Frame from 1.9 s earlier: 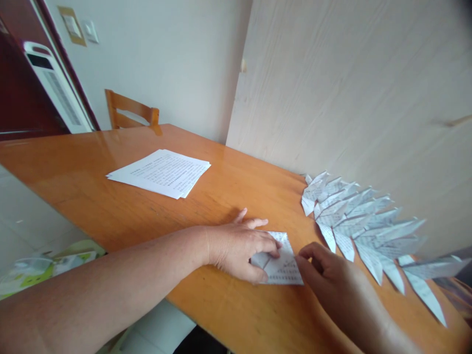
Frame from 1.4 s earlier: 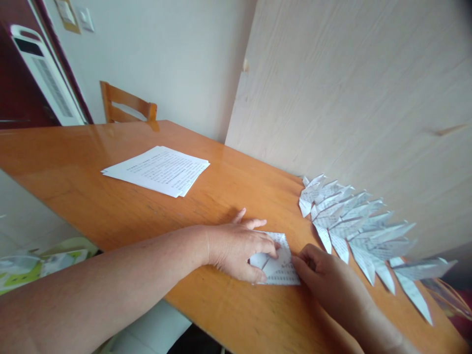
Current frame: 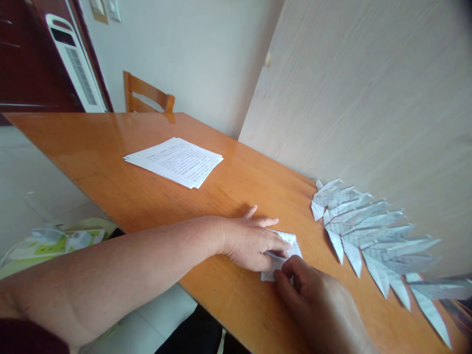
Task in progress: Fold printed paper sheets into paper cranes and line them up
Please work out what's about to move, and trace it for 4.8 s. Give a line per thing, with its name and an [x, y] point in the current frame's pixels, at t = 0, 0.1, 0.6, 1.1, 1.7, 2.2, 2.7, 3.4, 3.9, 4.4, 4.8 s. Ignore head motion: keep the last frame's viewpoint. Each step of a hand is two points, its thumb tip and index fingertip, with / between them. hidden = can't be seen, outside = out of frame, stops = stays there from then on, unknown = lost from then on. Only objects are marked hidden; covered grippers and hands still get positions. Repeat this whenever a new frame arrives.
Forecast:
partly folded printed paper sheet: [281, 256] [281, 256] [282, 254] [282, 258] [283, 259] [284, 256] [284, 254] [276, 265] [285, 265] stops
left hand: [274, 267]/[292, 265] [274, 266]/[293, 266] [268, 260]/[292, 265] [271, 277]/[295, 264] [268, 279]/[285, 255] [267, 276]/[289, 237] [265, 271]/[289, 237] [274, 243]/[281, 239] [261, 238]/[284, 250] [263, 248]/[284, 247] [264, 259]/[281, 252]
right hand: [282, 274]/[288, 286] [281, 274]/[286, 286] [273, 278]/[278, 291] [297, 260]/[301, 277] [305, 253]/[292, 242] [318, 249]/[307, 240] [318, 250]/[307, 247] [297, 266]/[287, 261] [306, 261]/[293, 244] [292, 291]/[282, 272] [290, 289]/[283, 277]

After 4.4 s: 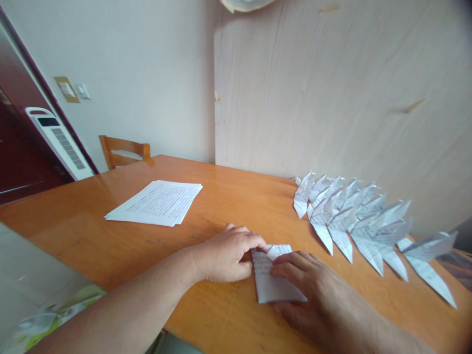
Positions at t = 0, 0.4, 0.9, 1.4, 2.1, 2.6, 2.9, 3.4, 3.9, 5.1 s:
left hand: [250, 265]/[269, 257] [254, 277]/[269, 264] [256, 280]/[268, 268] [259, 279]/[261, 269] [264, 279]/[254, 274] [271, 284]/[257, 275] [271, 272]/[255, 272] [267, 267]/[258, 270] [266, 266]/[258, 270] [263, 268]/[272, 258]
right hand: [285, 301]/[271, 285] [285, 300]/[275, 289] [286, 299]/[281, 298] [289, 299]/[284, 300] [292, 290]/[286, 292] [290, 286]/[287, 293] [294, 291]/[295, 295] [321, 301]/[304, 297] [317, 288]/[321, 301] [291, 281]/[285, 277]

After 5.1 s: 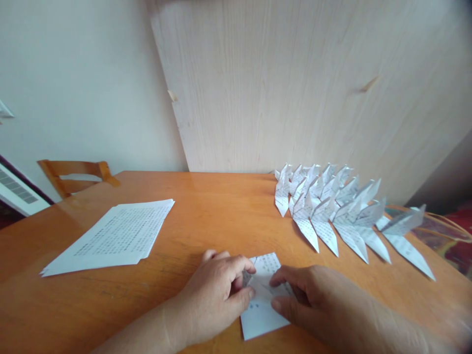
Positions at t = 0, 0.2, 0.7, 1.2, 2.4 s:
left hand: [249, 292]/[257, 277] [248, 292]/[258, 277] [245, 290]/[259, 273] [249, 289]/[252, 281] [251, 289]/[242, 289]
right hand: [280, 300]/[274, 295] [282, 304]/[273, 289] [284, 304]/[278, 288] [285, 303]/[282, 290] [284, 301]/[287, 297]

